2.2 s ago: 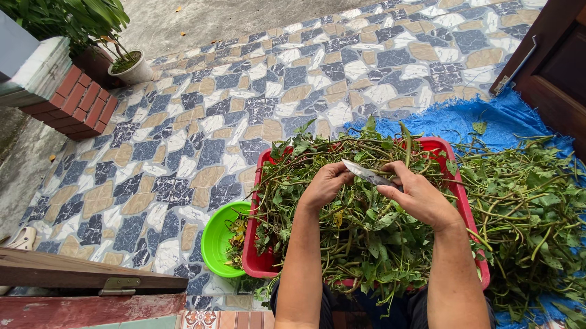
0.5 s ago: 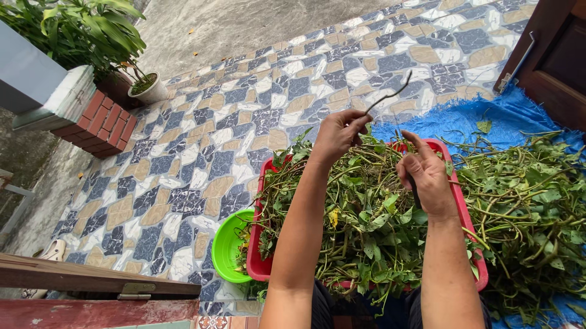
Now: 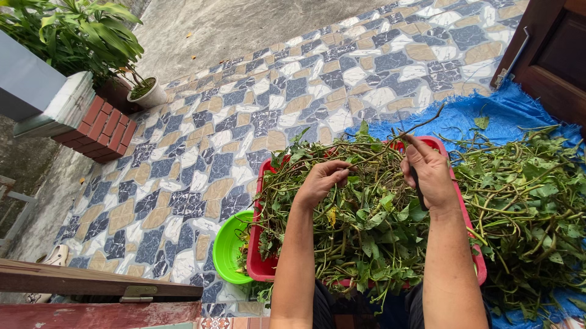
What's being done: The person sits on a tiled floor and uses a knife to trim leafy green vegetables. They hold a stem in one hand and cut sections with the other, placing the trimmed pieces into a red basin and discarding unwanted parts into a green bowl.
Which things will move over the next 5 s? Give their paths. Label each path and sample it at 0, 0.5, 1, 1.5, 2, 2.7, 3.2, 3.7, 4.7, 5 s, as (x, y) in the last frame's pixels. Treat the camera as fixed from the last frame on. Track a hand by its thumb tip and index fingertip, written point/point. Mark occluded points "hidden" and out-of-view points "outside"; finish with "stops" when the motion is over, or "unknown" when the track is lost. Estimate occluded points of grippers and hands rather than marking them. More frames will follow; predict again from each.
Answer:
black-handled knife: (411, 166) (365, 172) (431, 155) (370, 163) (365, 168) (364, 185) (362, 182) (348, 166) (347, 188) (381, 148)
dark crooked vine stem: (401, 136) (376, 167) hidden hidden hidden hidden hidden hidden hidden hidden
green vine stem: hidden hidden hidden hidden hidden hidden (328, 160) (341, 155) (354, 182) (366, 162)
left hand: (348, 171)/(354, 167) (339, 173)/(346, 173) (317, 162)/(321, 158) (331, 171)/(336, 171) (346, 177)/(345, 160) (291, 163)/(282, 158) (327, 168)/(330, 161) (348, 173)/(350, 165) (346, 187)/(355, 181) (340, 186)/(343, 183)
right hand: (410, 148)/(401, 138) (368, 180)/(371, 170) (427, 143)/(454, 124) (371, 157)/(359, 151) (368, 163)/(353, 159) (354, 170)/(345, 161) (355, 166)/(346, 158) (350, 174)/(345, 151) (354, 195)/(348, 174) (382, 159)/(387, 150)

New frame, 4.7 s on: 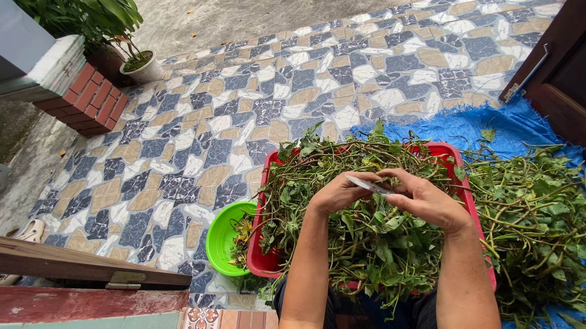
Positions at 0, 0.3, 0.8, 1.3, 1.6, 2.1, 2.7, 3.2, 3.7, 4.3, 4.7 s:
black-handled knife: (377, 189) (417, 151) (560, 136) (428, 155) (425, 152) (421, 157) (381, 171) (388, 163) (398, 163) (403, 156) (389, 169)
green vine stem: (385, 184) (397, 164) hidden hidden hidden hidden hidden hidden hidden hidden hidden
green vine stem: hidden hidden (391, 165) (401, 159) (399, 163) (394, 163) (375, 171) (380, 166) (383, 164) (388, 165) (387, 169)
left hand: (375, 188)/(383, 182) (366, 186)/(367, 183) (367, 181)/(368, 182) (374, 176)/(374, 173) (375, 178)/(375, 174) (369, 175)/(371, 171) (371, 172)/(372, 171) (366, 164)/(376, 163) (366, 174)/(371, 172) (374, 173)/(378, 167) (375, 175)/(383, 168)
right hand: (387, 198)/(378, 175) (419, 162)/(422, 154) (543, 151)/outside (427, 165)/(443, 133) (422, 166)/(436, 133) (420, 170)/(426, 147) (386, 180)/(388, 151) (394, 175)/(397, 156) (402, 175)/(402, 148) (407, 165)/(408, 148) (397, 178)/(393, 157)

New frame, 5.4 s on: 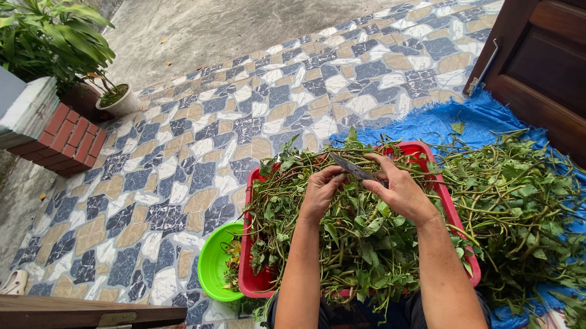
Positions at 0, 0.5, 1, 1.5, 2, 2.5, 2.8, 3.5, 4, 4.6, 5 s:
black-handled knife: (359, 174) (461, 125) (375, 161) (354, 179) (372, 162) (361, 173) (391, 166) (460, 158) (361, 179) (388, 186) (379, 160)
curved vine stem: hidden (363, 167) (360, 171) (352, 183) (364, 178) (361, 183) (334, 174) (484, 135) hidden hidden hidden
left hand: (344, 175)/(348, 170) (350, 184)/(355, 181) (345, 188)/(352, 182) (342, 184)/(347, 180) (354, 189)/(358, 188) (357, 185)/(359, 183) (333, 172)/(340, 172) (328, 205)/(321, 200) (332, 212)/(333, 204) (340, 194)/(340, 185) (343, 180)/(350, 180)
right hand: (364, 184)/(371, 155) (447, 133)/(477, 125) (376, 170)/(383, 153) (362, 191)/(362, 154) (376, 172)/(380, 162) (369, 183)/(370, 153) (384, 163)/(382, 150) (468, 142)/(469, 138) (363, 182)/(359, 162) (374, 167)/(365, 157) (378, 169)/(380, 145)

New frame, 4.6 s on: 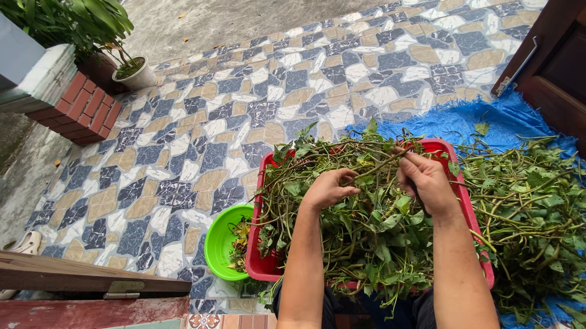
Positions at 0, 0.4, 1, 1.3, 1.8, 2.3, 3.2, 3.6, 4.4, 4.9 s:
black-handled knife: (414, 183) (408, 155) (402, 164) (441, 133) (384, 155) (369, 169) (405, 147) (454, 144) (423, 138) (380, 166)
long brownish-green vine stem: (377, 166) (380, 159) (382, 158) (363, 158) (370, 163) (367, 167) (396, 154) hidden hidden hidden
left hand: (359, 185)/(360, 176) (365, 171)/(372, 172) (368, 170)/(375, 174) (356, 167)/(365, 171) (360, 169)/(368, 175) (366, 167)/(368, 167) (359, 182)/(363, 181) (364, 173)/(364, 170) (372, 174)/(371, 168) (364, 167)/(373, 169)
right hand: (402, 161)/(392, 150) (406, 164)/(410, 138) (397, 160)/(394, 143) (433, 147)/(445, 130) (388, 167)/(391, 142) (373, 180)/(376, 148) (408, 157)/(411, 148) (452, 153)/(480, 128) (419, 153)/(422, 133) (384, 180)/(391, 141)

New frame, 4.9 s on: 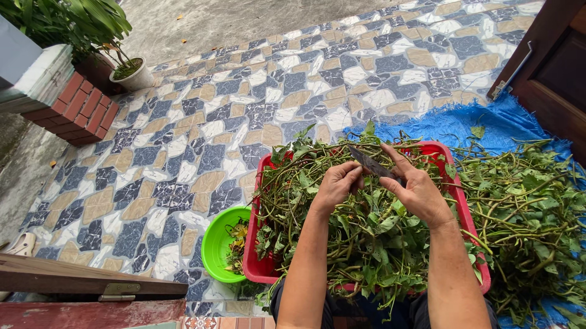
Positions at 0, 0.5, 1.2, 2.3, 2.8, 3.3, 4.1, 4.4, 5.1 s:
black-handled knife: (376, 168) (375, 168) (400, 168) (425, 178) (387, 167) (410, 144) (407, 154) (464, 134) (442, 165)
long green vine stem: (363, 170) (365, 165) (353, 174) (377, 162) (361, 170) (359, 171) (374, 161) (413, 178) hidden
left hand: (360, 169)/(369, 172) (361, 169)/(365, 170) (354, 163)/(363, 170) (357, 178)/(360, 172) (360, 173)/(363, 165) (359, 172)/(362, 167) (349, 182)/(351, 174) (374, 193)/(379, 193) (401, 134)/(410, 135)
right hand: (379, 182)/(387, 143) (382, 180)/(383, 149) (395, 161)/(392, 141) (420, 156)/(418, 146) (392, 180)/(397, 141) (404, 163)/(415, 134) (408, 163)/(424, 149) (458, 144)/(476, 143) (450, 167)/(437, 136)

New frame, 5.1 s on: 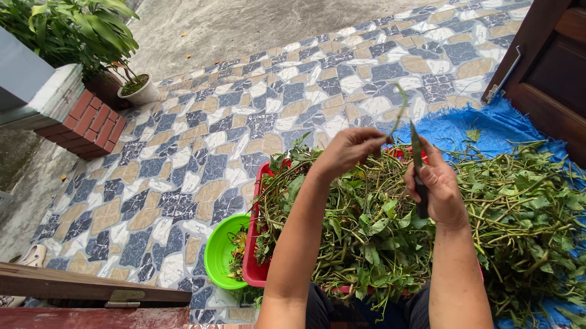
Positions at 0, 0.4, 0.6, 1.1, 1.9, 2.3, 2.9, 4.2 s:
black-handled knife: (418, 166) (390, 161) (367, 170) (398, 153) (447, 160) (440, 156) (402, 164) (400, 168)
green vine stem: (396, 123) (379, 164) (367, 167) (385, 167) (453, 145) hidden hidden hidden
leafy vine stem: hidden hidden hidden hidden hidden (344, 154) (381, 159) (372, 164)
left hand: (382, 139)/(391, 139) (359, 173)/(365, 169) (353, 174)/(360, 173) (359, 188)/(365, 188) (334, 197)/(335, 190) (339, 179)/(339, 177) (339, 182)/(341, 182) (352, 176)/(356, 172)
right hand: (425, 168)/(414, 139) (392, 169)/(389, 164) (373, 183)/(383, 157) (402, 164)/(408, 152) (461, 149)/(453, 142) (455, 152)/(431, 142) (400, 157)/(395, 148) (401, 171)/(410, 143)

